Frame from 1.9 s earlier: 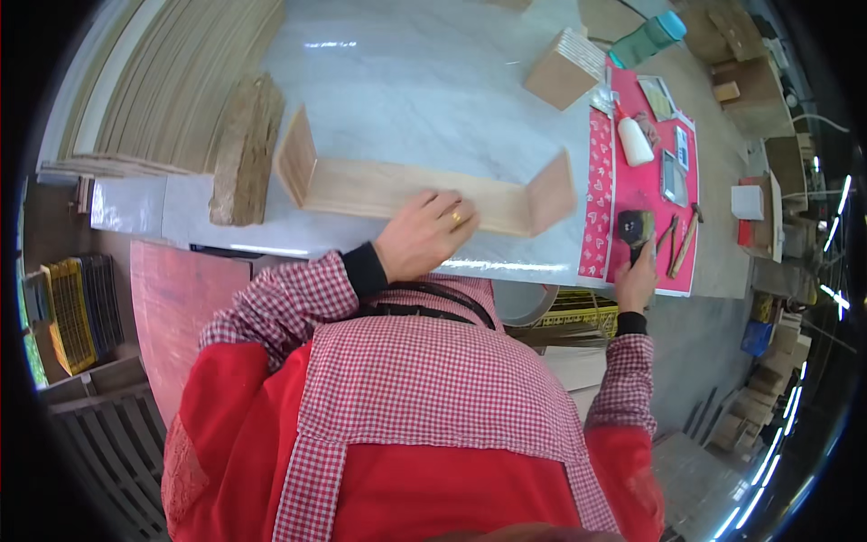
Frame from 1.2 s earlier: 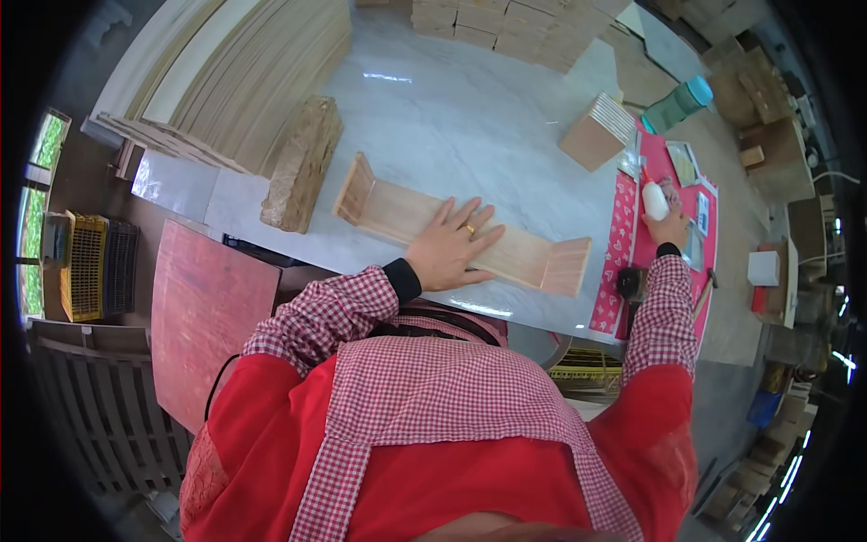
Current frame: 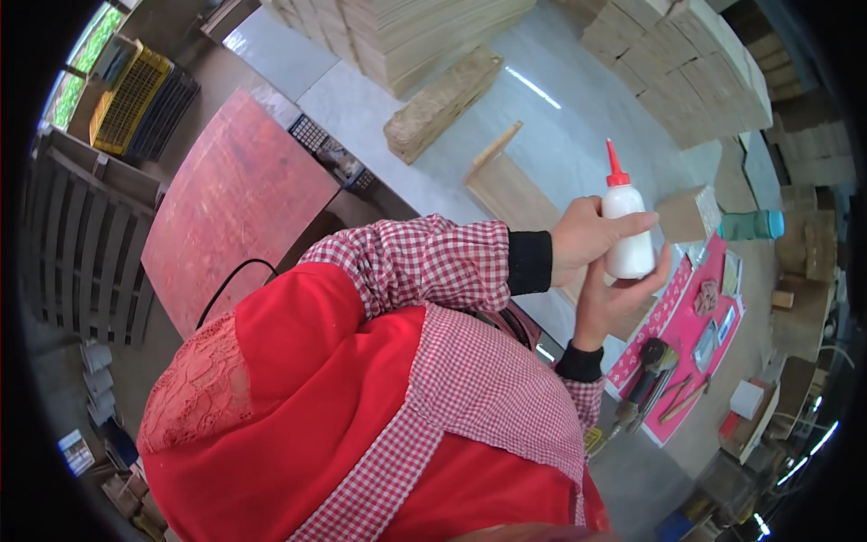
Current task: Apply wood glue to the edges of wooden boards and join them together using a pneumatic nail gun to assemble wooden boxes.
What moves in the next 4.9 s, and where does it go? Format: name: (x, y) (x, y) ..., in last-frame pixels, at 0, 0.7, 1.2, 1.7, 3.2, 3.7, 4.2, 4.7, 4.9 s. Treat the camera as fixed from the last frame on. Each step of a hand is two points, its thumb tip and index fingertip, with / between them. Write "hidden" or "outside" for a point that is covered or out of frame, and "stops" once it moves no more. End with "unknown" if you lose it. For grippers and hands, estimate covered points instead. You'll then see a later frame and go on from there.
U-shaped wooden box frame: (545, 225) (555, 254) (555, 256) hidden (545, 240) (530, 211) stops
white glue bottle with red nozzle: (626, 228) (576, 203) (579, 190) (598, 176) (665, 271) (659, 371) (661, 362) (677, 337) (661, 364)
left hand: (649, 214)/(638, 220) (555, 302)/(582, 262) (560, 300)/(587, 258) unknown
right hand: (605, 243)/(662, 242) (603, 201)/(605, 192) (606, 181)/(606, 184) (625, 163)/(623, 167) (684, 292)/(688, 262) (671, 388)/(686, 373) (663, 374)/(690, 359) (682, 345)/(703, 337) (665, 375)/(688, 363)

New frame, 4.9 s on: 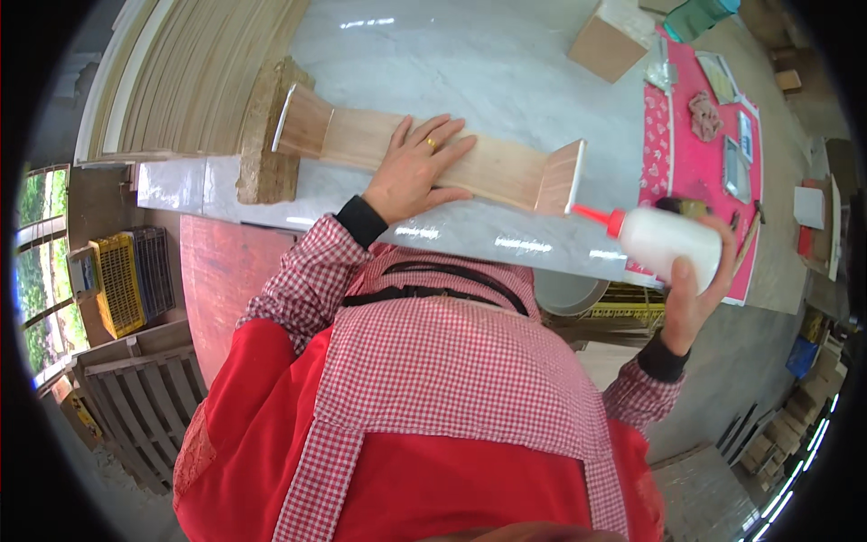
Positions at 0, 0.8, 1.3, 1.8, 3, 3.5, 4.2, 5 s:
white glue bottle with red nozzle: (667, 244) (660, 115) stops
long pale wooden board: hidden (133, 57) (157, 26) outside (434, 74) (418, 69) (409, 78) (412, 67)
left hand: (464, 194)/(470, 139) (249, 35)/(205, 11) (193, 40)/(144, 56) (314, 85)/outside (405, 112)/(394, 28) (542, 171)/(573, 40) (568, 170)/(589, 57) (599, 151)/(618, 57)
right hand: (681, 255)/(709, 221) (666, 121)/(680, 124) (679, 150)/(692, 147) (623, 67)/(636, 31) (600, 111)/(626, 78) (584, 109)/(610, 70) (565, 118)/(594, 76) (582, 81)/(600, 36)

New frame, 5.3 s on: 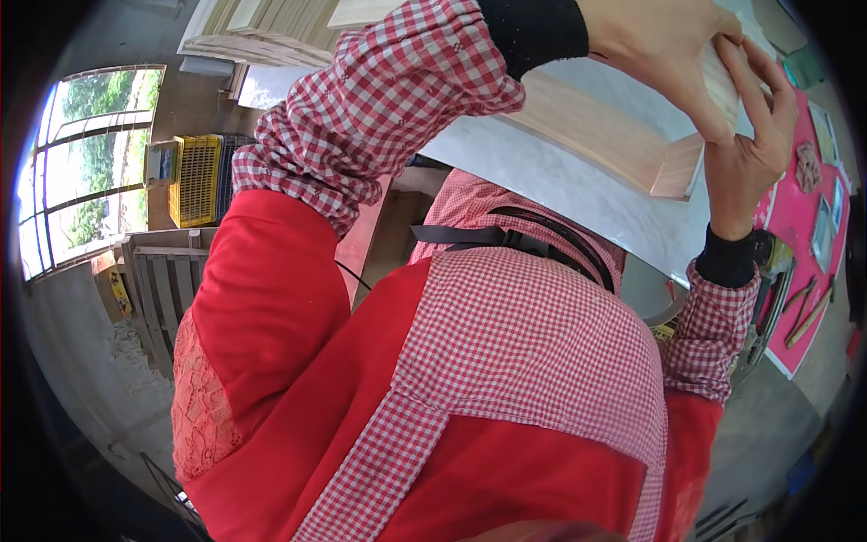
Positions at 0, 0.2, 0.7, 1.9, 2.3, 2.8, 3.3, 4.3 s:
U-shaped wooden box frame: (562, 117) (562, 117) (564, 108) (437, 83) stops
long pale wooden board: (718, 81) (706, 53) outside hidden (708, 55) (693, 159) (581, 80) (541, 94)
left hand: (715, 131)/(717, 45) (701, 117)/(717, 41) (656, 50)/outside unknown
right hand: (709, 76)/(726, 37) (728, 113)/(757, 70) (646, 203)/(693, 143) (673, 216)/(746, 170) (759, 196)/(761, 176) (754, 181)/(752, 153) (732, 204)/(751, 172) (619, 196)/(665, 129)

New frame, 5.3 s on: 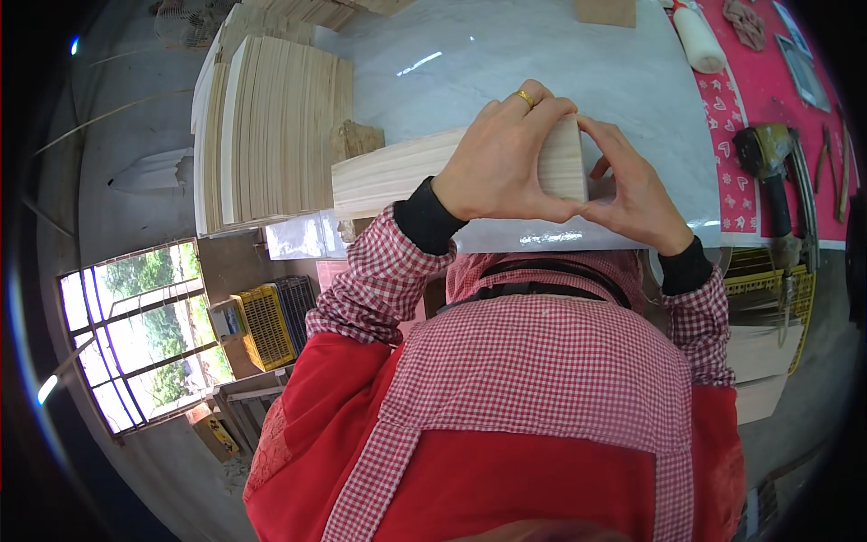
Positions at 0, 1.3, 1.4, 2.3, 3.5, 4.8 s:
right hand: (572, 205)/(579, 117) (606, 253)/(599, 191) (620, 243)/(611, 189) (728, 26)/(739, 26) (578, 206)/(585, 190) (556, 225)/(596, 132)

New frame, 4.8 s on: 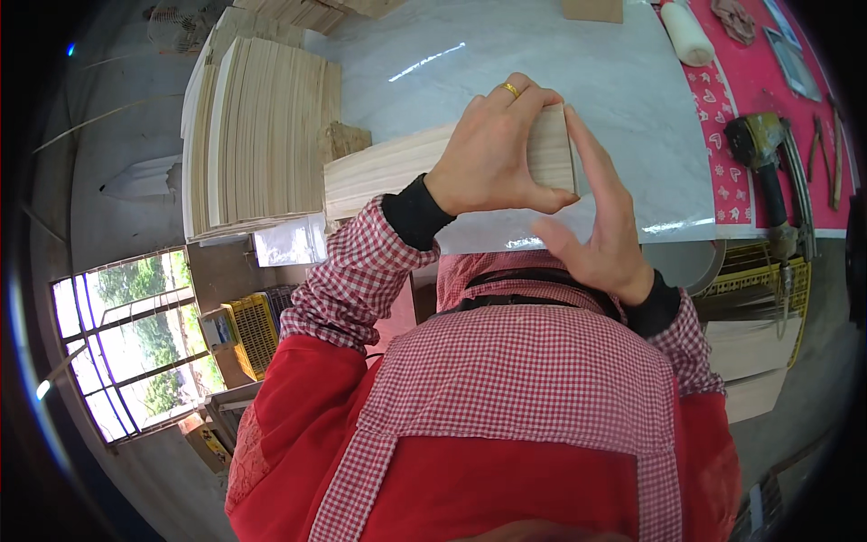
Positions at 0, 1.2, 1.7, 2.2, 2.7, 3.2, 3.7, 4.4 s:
pneumatic nail gun: (767, 167) (767, 167) (767, 167) (767, 167) (767, 167) (757, 157) (780, 133) (713, 165)
left hand: (561, 190)/(555, 101) (561, 198)/(554, 105) (561, 196)/(554, 105) (562, 198)/(557, 107) (564, 190)/(557, 101) (574, 183)/(560, 97) (589, 184)/(556, 91) (592, 180)/(560, 100)
right hand: (545, 218)/(582, 121) (565, 110)/(546, 128) (565, 116)/(549, 123) (558, 124)/(544, 124) (575, 182)/(561, 103) (716, 144)/(740, 106) (779, 168)/(786, 143) (717, 233)/(716, 169)

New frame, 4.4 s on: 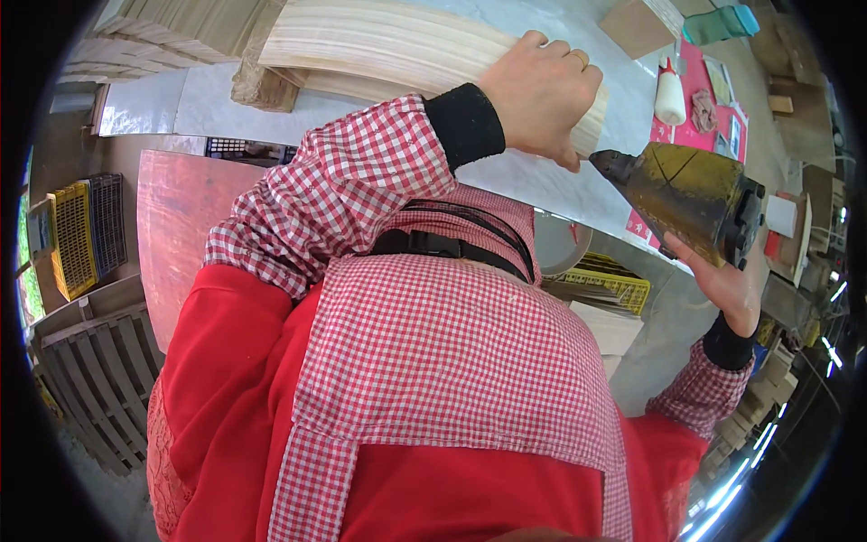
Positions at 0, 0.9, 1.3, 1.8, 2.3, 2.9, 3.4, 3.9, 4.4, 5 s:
U-shaped wooden box frame: (373, 91) (373, 91) (373, 91) (373, 91) (429, 116) (515, 122) (514, 104) (522, 103) (519, 96) (529, 93)
pneumatic nail gun: (684, 201) (701, 129) (699, 118) (697, 104) (721, 195) (743, 210) (709, 138) (758, 209) (742, 224) (683, 54)
long pale wooden board: (433, 57) (433, 58) (432, 61) (433, 62) (439, 73) (588, 112) (582, 115) (605, 116) (603, 118) (606, 125)
left hand: (565, 154)/(584, 82) (569, 160)/(577, 80) (570, 162)/(582, 81) (569, 155)/(582, 83) (439, 125)/(434, 89) (501, 221)/(510, 187) (496, 125)/(504, 27) (500, 132)/(513, 32) (502, 132)/(518, 32) (505, 127)/(521, 33)
right hand: (668, 243)/(680, 203) (690, 167)/(697, 137) unknown

